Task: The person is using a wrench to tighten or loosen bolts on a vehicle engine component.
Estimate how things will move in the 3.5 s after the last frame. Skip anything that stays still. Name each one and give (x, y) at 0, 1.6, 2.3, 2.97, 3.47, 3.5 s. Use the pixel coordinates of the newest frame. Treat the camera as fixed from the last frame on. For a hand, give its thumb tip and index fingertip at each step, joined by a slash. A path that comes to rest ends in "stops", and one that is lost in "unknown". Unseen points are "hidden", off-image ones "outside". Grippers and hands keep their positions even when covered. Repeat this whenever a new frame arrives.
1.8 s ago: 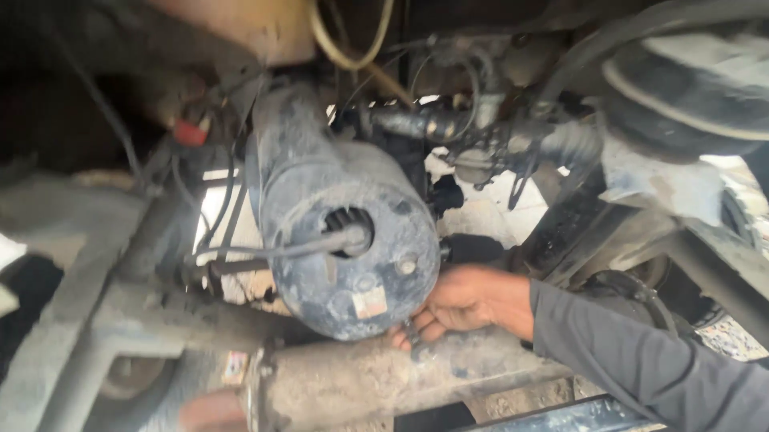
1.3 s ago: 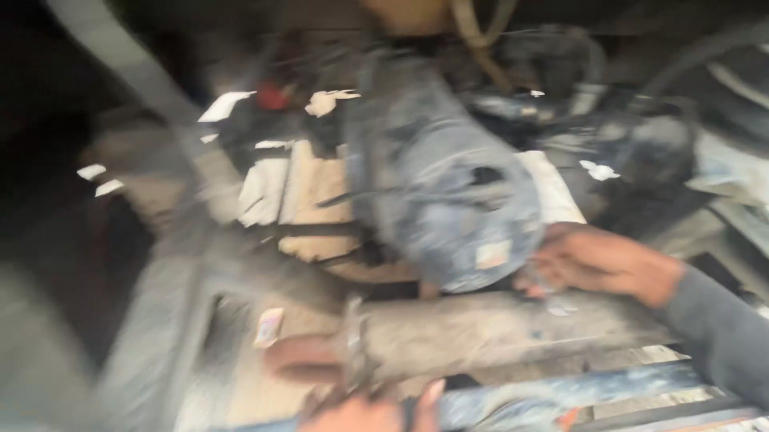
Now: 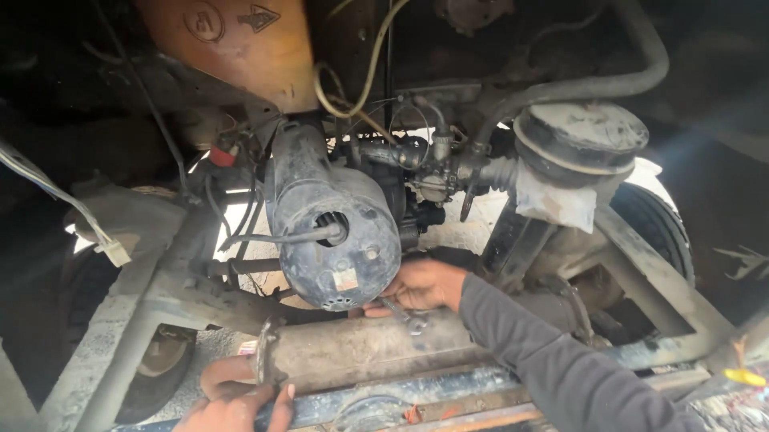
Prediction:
silver open-ended wrench: (398, 311) (411, 265) (400, 300) (407, 289) (398, 258) (400, 257)
left hand: (289, 385)/(268, 380) (269, 400)/(256, 401) (271, 394)/(259, 384) (267, 393)/(255, 377) (258, 402)/(250, 391) (258, 402)/(250, 391)
right hand: (375, 281)/(361, 286) (411, 267)/(412, 265) (384, 282)/(377, 288) (379, 277)/(374, 283) (410, 261)/(410, 256) (408, 259)/(409, 253)

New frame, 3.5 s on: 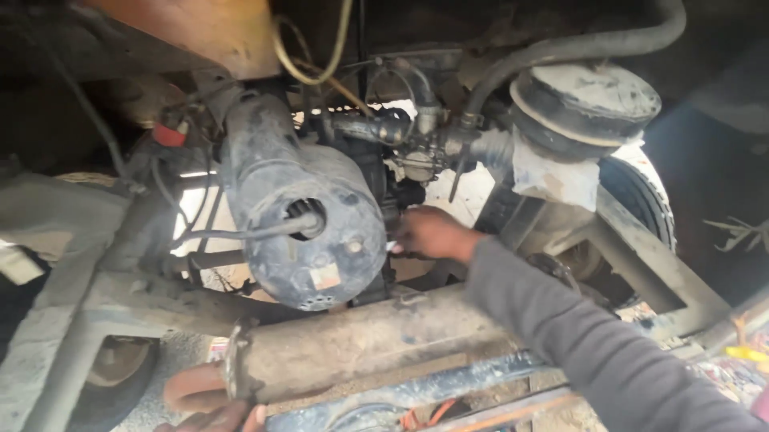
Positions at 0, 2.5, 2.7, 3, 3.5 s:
silver open-ended wrench: (392, 247) (394, 291) (384, 298) (367, 306) (399, 292)
right hand: (400, 249)/(401, 242) (356, 261)/(352, 275) (352, 260)/(344, 271) (352, 264)/(340, 274) (364, 260)/(362, 272)

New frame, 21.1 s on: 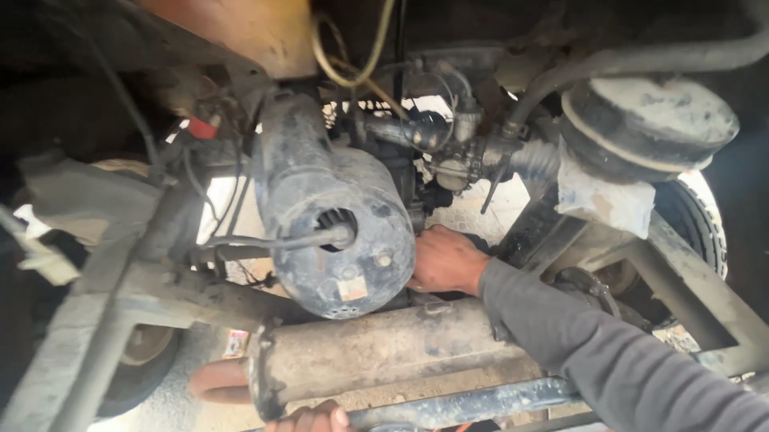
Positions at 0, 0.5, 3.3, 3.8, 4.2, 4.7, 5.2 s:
silver open-ended wrench: hidden (424, 275) hidden (417, 293) (414, 288) (411, 281) (408, 299)
right hand: (405, 278)/(414, 266) (422, 289)/(430, 269) (414, 265)/(419, 258) (395, 279)/(389, 288) (399, 290)/(403, 278) (413, 292)/(427, 281) (414, 299)/(409, 291)

